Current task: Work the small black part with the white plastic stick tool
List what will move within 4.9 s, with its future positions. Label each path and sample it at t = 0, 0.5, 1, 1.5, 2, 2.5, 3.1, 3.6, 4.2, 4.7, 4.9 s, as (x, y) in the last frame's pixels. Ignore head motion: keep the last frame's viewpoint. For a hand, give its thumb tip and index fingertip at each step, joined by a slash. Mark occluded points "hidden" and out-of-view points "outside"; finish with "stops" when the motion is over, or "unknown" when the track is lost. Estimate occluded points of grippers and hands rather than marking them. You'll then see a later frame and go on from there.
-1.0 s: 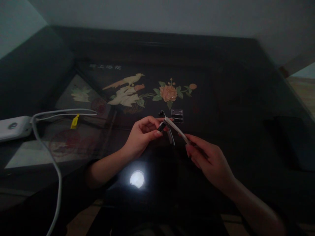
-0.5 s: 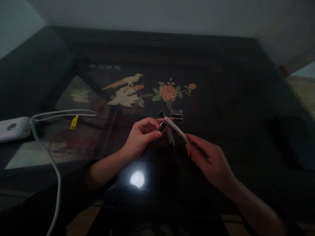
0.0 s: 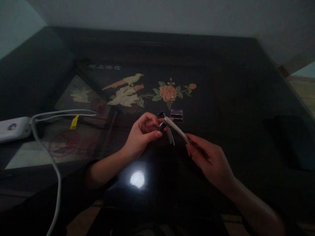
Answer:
white plastic stick tool: (178, 130) (178, 130) (174, 135) (178, 129) (175, 133) (174, 137) (177, 131) (174, 136) (177, 131) (176, 132) (173, 139)
left hand: (164, 134)/(157, 126) (164, 133)/(158, 124) (165, 133)/(158, 123) (165, 134)/(157, 127) (167, 134)/(158, 126) (166, 135)/(158, 129) (165, 130)/(161, 129) (166, 135)/(157, 130) (166, 136)/(154, 132) stops
right hand: (187, 145)/(178, 137) (188, 145)/(178, 135) (185, 149)/(175, 139) (187, 143)/(178, 134) (185, 148)/(174, 137) (184, 152)/(173, 134) (187, 145)/(177, 129) (185, 151)/(174, 135) (187, 146)/(178, 130) (186, 149)/(178, 131) (184, 153)/(174, 136)

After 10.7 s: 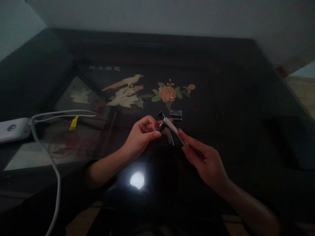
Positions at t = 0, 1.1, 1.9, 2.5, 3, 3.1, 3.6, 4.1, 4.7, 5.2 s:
white plastic stick tool: (176, 131) (177, 130) (173, 137) (175, 133) (175, 134) (177, 132) (174, 134) stops
left hand: (164, 134)/(155, 131) (163, 135)/(154, 132) (166, 133)/(155, 130) (165, 134)/(155, 131) (166, 133)/(155, 131) (166, 134)/(155, 132) (166, 133)/(156, 130) (166, 133)/(160, 119) (165, 132)/(166, 118) (166, 133)/(167, 119)

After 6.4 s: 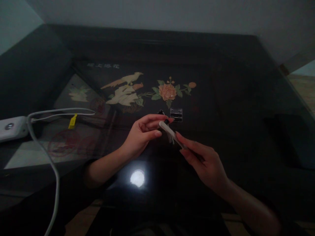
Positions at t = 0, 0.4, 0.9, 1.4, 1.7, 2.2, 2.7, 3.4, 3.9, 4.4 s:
white plastic stick tool: (173, 134) (177, 129) (171, 136) (177, 129) (174, 131) (175, 130) (175, 131) stops

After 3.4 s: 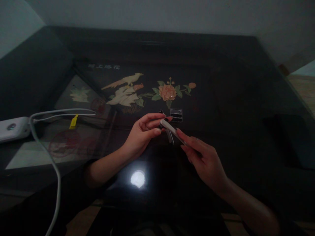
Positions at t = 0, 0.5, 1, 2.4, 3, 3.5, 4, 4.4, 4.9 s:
right hand: (183, 145)/(175, 129) (183, 148)/(176, 130) (182, 147)/(174, 130) (181, 147)/(174, 129) (182, 147)/(174, 129) (181, 148)/(174, 131) (181, 148)/(174, 130) (182, 145)/(176, 128) (178, 153)/(171, 135)

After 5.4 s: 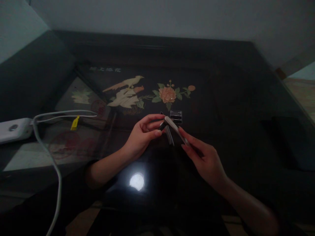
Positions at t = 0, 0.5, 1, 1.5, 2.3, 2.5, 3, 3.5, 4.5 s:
white plastic stick tool: (177, 130) (172, 138) (177, 130) (172, 139) (175, 133) (171, 137) (177, 130) (172, 136) (174, 135)
right hand: (183, 145)/(177, 129) (179, 154)/(171, 136) (184, 145)/(177, 128) (179, 155)/(171, 137) (181, 149)/(175, 132) (180, 154)/(173, 136) (183, 146)/(176, 129) (180, 153)/(173, 134) (180, 152)/(173, 133)

